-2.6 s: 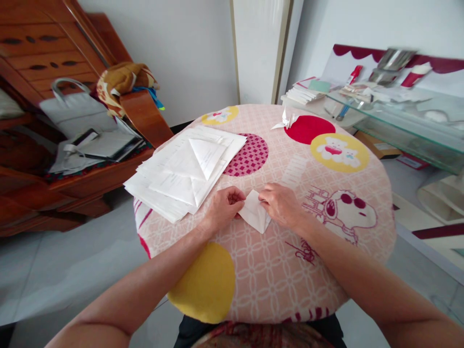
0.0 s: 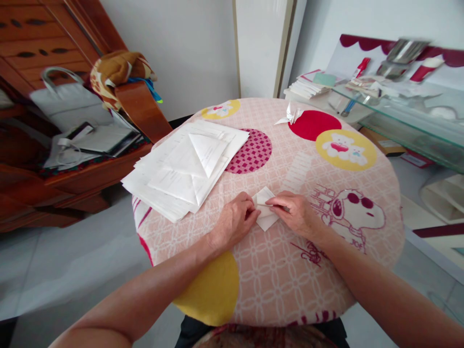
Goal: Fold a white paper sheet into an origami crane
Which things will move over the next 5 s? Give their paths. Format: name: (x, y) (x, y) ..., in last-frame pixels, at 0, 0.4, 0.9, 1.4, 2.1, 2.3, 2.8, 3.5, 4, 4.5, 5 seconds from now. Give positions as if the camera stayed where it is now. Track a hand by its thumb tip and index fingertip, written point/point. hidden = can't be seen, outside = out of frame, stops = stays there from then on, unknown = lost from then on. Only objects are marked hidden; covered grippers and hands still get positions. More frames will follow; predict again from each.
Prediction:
left hand: (258, 211)/(254, 218) (256, 211)/(254, 217) (256, 213)/(252, 219) (254, 211)/(252, 218) (256, 210)/(261, 212) (260, 212)/(266, 217) stops
right hand: (272, 206)/(265, 206) (270, 207)/(266, 213) (269, 207)/(265, 215) (270, 206)/(266, 214) (269, 206)/(265, 214) (269, 206)/(263, 212) (286, 203)/(285, 209) (271, 209)/(282, 210) (290, 209)/(288, 210) (281, 202)/(276, 203) (272, 211)/(272, 213)

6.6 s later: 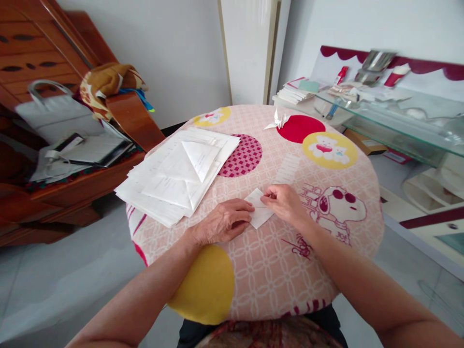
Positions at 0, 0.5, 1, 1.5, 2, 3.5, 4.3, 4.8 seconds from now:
left hand: (249, 224)/(252, 226) (254, 217)/(253, 219) (253, 209)/(254, 189) (252, 209)/(257, 188) (254, 206)/(258, 195) (254, 198)/(250, 208) (249, 204)/(249, 209) (253, 220)/(253, 222)
right hand: (265, 199)/(266, 202) (274, 198)/(276, 203) (269, 204)/(272, 205) (266, 207)/(271, 210) (263, 208)/(267, 213) (262, 204)/(264, 209) (267, 205)/(263, 210) (265, 213)/(264, 219)

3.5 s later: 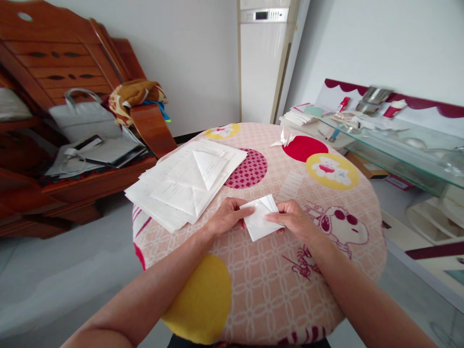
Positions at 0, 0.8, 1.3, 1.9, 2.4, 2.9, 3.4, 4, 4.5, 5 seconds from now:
left hand: (257, 211)/(252, 220) (252, 217)/(251, 222) (255, 233)/(255, 235) (245, 231)/(252, 229) (246, 240)/(260, 234) (246, 239)/(259, 235) (246, 238)/(259, 234) (246, 237)/(259, 233) (259, 242)/(265, 228) (260, 241)/(265, 228)
right hand: (264, 217)/(266, 223) (270, 219)/(265, 224) (267, 227)/(265, 233) (262, 218)/(262, 225) (264, 218)/(258, 220) (265, 218)/(259, 218) (265, 219)/(259, 216) (274, 218)/(267, 216) (279, 217)/(269, 214) (273, 219)/(270, 216)

